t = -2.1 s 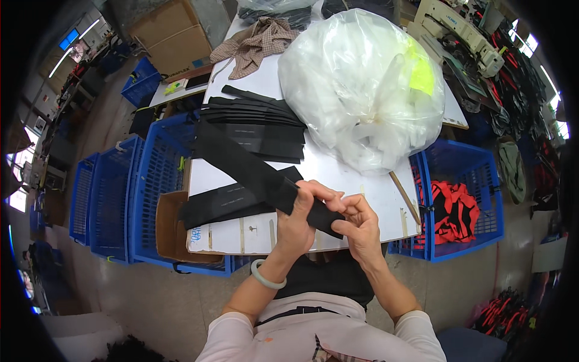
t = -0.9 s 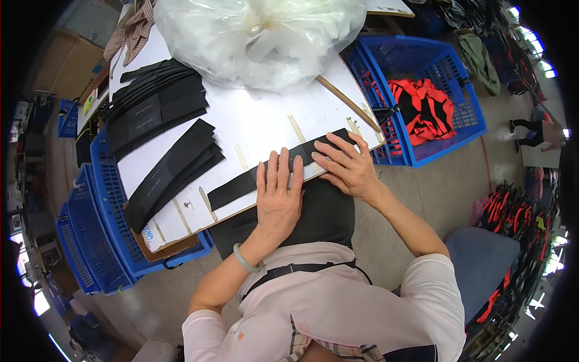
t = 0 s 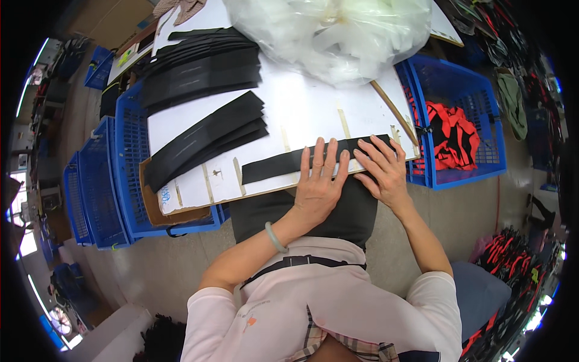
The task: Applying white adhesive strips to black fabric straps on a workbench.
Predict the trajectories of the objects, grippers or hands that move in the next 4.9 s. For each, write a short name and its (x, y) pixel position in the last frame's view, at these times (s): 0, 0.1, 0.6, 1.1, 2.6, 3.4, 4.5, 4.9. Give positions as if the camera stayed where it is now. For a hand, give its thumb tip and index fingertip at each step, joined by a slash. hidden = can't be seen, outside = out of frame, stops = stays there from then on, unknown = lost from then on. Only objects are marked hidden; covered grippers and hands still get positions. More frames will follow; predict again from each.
black fabric strap: (317, 156) (318, 156) (321, 157) (323, 156) (253, 181) (194, 132) hidden hidden
black fabric strap: hidden hidden hidden hidden hidden (202, 92) (239, 109) (245, 111)
left hand: (335, 176)/(344, 154) (339, 177)/(346, 154) (330, 177)/(341, 155) (331, 177)/(342, 154) (258, 192)/(258, 175) (214, 134)/(197, 115) (216, 89)/(242, 90) (256, 99)/(280, 112)
right hand: (360, 175)/(359, 154) (361, 176)/(361, 152) (382, 140)/(381, 127) (378, 145)/(391, 139) (326, 134)/(342, 131) (218, 82)/(220, 75) (281, 132)/(290, 115) (282, 148)/(289, 132)

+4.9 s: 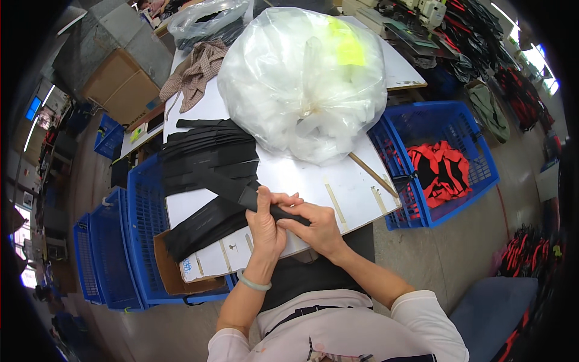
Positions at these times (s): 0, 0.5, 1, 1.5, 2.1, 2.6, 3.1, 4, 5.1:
black fabric strap: (251, 197) (253, 215) (258, 211) (261, 217) (255, 217) (236, 214) (230, 218) (249, 222) (248, 215)
white adhesive strip: hidden hidden hidden hidden (303, 131) (282, 212) (270, 220) (282, 233) hidden
left hand: (258, 188)/(278, 196) (251, 195)/(263, 216) (264, 193)/(271, 211) (263, 199)/(269, 215) (260, 201)/(266, 213) (280, 221)/(279, 199) (275, 223)/(269, 212) (217, 192)/(238, 205) (222, 192)/(243, 202)
right hand: (282, 224)/(286, 210) (314, 131)/(311, 127) (318, 134)/(308, 126) (315, 136)/(313, 130) (318, 138)/(322, 134) (285, 209)/(287, 205) (277, 226)/(279, 215) (287, 243)/(289, 233) (279, 237)/(279, 229)

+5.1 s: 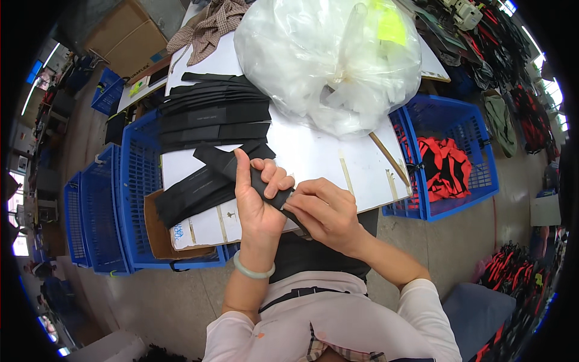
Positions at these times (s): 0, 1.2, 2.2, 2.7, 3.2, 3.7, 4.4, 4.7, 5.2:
black fabric strap: (260, 182) (280, 179) (336, 200) (332, 204) (325, 203) (322, 204) (327, 204) (331, 202) (207, 175)
left hand: (232, 153)/(255, 167) (305, 211)/(306, 201) (334, 225)/(344, 201) (339, 220)/(345, 199) (343, 218)/(345, 200) (346, 220)/(349, 197) (347, 225)/(349, 203) (343, 222)/(346, 200) (336, 228)/(342, 211)
right hand: (291, 210)/(294, 201) (343, 191)/(347, 183) (361, 214)/(363, 198) (362, 213)/(365, 198) (364, 212)/(365, 198) (302, 215)/(300, 203) (273, 216)/(276, 210) (270, 216)/(272, 209) (308, 169)/(306, 168)

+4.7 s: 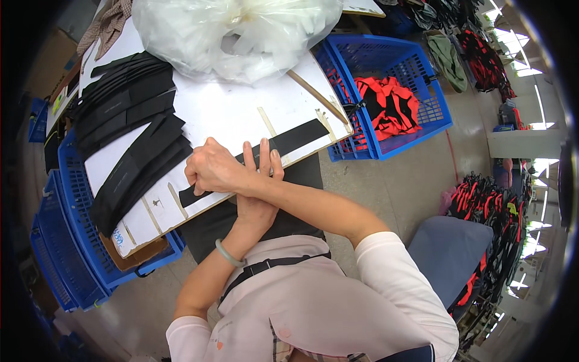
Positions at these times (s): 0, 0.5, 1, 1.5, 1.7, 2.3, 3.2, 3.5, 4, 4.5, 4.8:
black fabric strap: (256, 160) (118, 172) (117, 181) hidden hidden hidden hidden hidden hidden hidden hidden
small stack of black straps: (138, 167) (138, 167) (138, 167) (144, 193) (148, 206) (151, 282) (159, 211) (135, 220) stops
large stack of black straps: (122, 101) (122, 101) (122, 101) (122, 101) (122, 101) (122, 101) (122, 101) (122, 101) (130, 102) (138, 130) (132, 134)
black fabric strap: (120, 62) (120, 62) (120, 62) (120, 62) (120, 62) (120, 62) (120, 62) (120, 62) (129, 63) (130, 95) (123, 90)
left hand: (277, 179)/(274, 154) (268, 188)/(270, 168) (154, 175)/(125, 159) (151, 209)/(158, 200) (145, 211)/(153, 201) (144, 280)/(138, 274) (170, 224)/(173, 232) (120, 245)/(118, 246) (157, 167)/(124, 141) (164, 171)/(142, 146) unknown
right hand: (198, 193)/(198, 185) (213, 130)/(211, 129) (124, 156)/(120, 146) (135, 186)/(136, 166) (139, 205)/(140, 180) (146, 277)/(131, 272) (157, 228)/(144, 205) (146, 225)/(130, 205) (110, 83)/(118, 69) (127, 99)/(129, 87) (126, 101)/(124, 93)

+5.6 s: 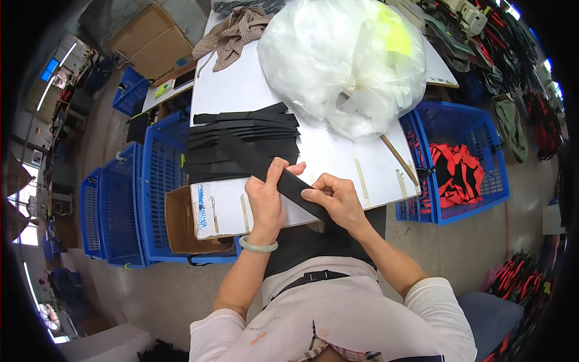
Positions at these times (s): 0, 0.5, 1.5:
left hand: (278, 158)/(292, 161) (269, 156)/(287, 167) (283, 175)/(292, 184)
right hand: (305, 195)/(313, 199) (309, 198)/(316, 192) (340, 117)/(340, 112)

